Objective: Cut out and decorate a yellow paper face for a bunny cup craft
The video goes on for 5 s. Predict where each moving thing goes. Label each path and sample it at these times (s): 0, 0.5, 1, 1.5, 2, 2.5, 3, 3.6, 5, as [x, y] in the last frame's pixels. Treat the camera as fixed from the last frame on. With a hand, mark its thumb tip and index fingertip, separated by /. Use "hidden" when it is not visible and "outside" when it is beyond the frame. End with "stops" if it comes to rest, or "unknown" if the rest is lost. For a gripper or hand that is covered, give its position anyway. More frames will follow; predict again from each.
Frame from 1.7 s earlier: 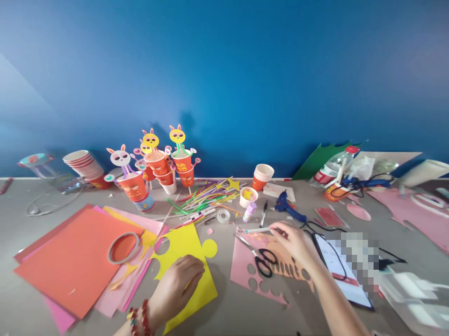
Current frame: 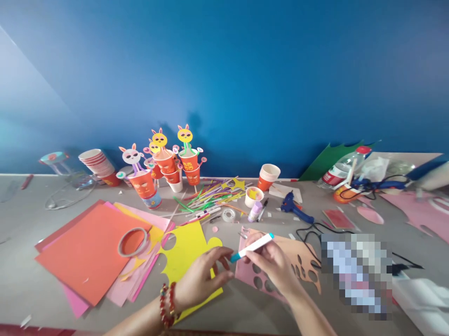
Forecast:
white marker with teal ends: [253, 246] [244, 255] [241, 255] [246, 240] [249, 250] [287, 237] [225, 234] [225, 236] [225, 237]
teal marker cap: [234, 258] [225, 268] [225, 269] [256, 269] [228, 262] [207, 275] [211, 266] stops
left hand: [231, 271]/[235, 258] [227, 272]/[225, 274] [226, 274]/[224, 276] [203, 215]/[203, 220] [231, 263]/[226, 271] [209, 275]/[206, 284] [211, 267]/[212, 264] stops
right hand: [247, 250]/[249, 251] [229, 254]/[233, 265] [227, 254]/[232, 267] [241, 242]/[251, 253] [230, 252]/[236, 263] [268, 229]/[269, 241] [217, 235]/[219, 241] stops

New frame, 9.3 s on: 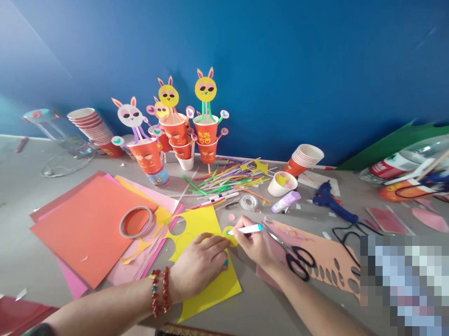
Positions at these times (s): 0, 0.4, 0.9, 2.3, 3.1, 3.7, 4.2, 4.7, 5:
white marker with teal ends: [247, 229] [248, 229] [248, 229] [256, 229] stops
right hand: [235, 227]/[240, 236] [236, 226]/[240, 236] [236, 227]/[241, 236] [243, 226]/[248, 236] [242, 227]/[247, 237] [243, 228]/[248, 237] [245, 228]/[248, 237] stops

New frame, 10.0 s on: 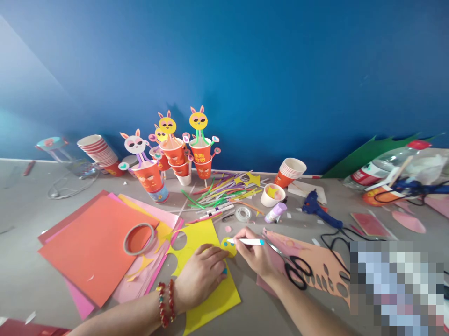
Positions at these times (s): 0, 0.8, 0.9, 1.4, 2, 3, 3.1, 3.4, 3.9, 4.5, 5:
white marker with teal ends: [248, 242] [272, 233] [273, 234] [310, 269] [302, 284] [298, 289] [295, 293] [297, 300] [327, 335] [329, 250] [344, 257]
teal marker cap: [225, 272] [226, 272] [225, 271] [224, 267] [231, 280] [233, 273] [234, 275] [242, 285] [250, 294] [304, 224] [302, 231]
left hand: [225, 272]/[228, 271] [226, 271]/[229, 270] [226, 270]/[229, 269] [226, 267]/[231, 264] [231, 281]/[236, 275] [233, 274]/[241, 270] [234, 276]/[240, 274] [241, 286]/[237, 297] [254, 306]/[247, 293] [228, 273]/[234, 270] [230, 275]/[237, 270]
right hand: [236, 237]/[238, 244] [254, 223]/[250, 227] [255, 222]/[251, 227] [253, 231]/[252, 237] [257, 250]/[256, 258] [254, 264]/[255, 272] [250, 268]/[251, 277] [250, 275]/[251, 286] [262, 285]/[260, 293] [310, 238]/[300, 230] [307, 238]/[300, 233]

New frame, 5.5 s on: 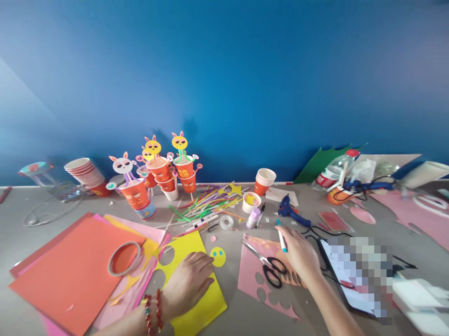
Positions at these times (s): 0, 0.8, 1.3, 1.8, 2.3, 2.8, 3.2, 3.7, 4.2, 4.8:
white marker with purple tip: hidden [204, 223] [204, 223] [207, 223] [206, 224] [222, 237] [236, 257] [277, 246] [229, 243] [226, 241]
left hand: [211, 277]/[217, 274] [202, 260]/[206, 259] [198, 219]/[200, 222] [200, 222]/[199, 222] [195, 219]/[195, 220] [200, 245]/[203, 247] [216, 264]/[217, 266] [209, 282]/[202, 307] [215, 281]/[219, 276] [214, 279]/[218, 276]
right hand: [288, 240]/[276, 229] [262, 231]/[263, 237] [258, 244]/[254, 245] [255, 247]/[253, 254] [254, 250]/[253, 257] [223, 256]/[223, 258] [223, 254]/[226, 267] [262, 241]/[261, 256] [223, 246]/[227, 251] [221, 247]/[226, 254]

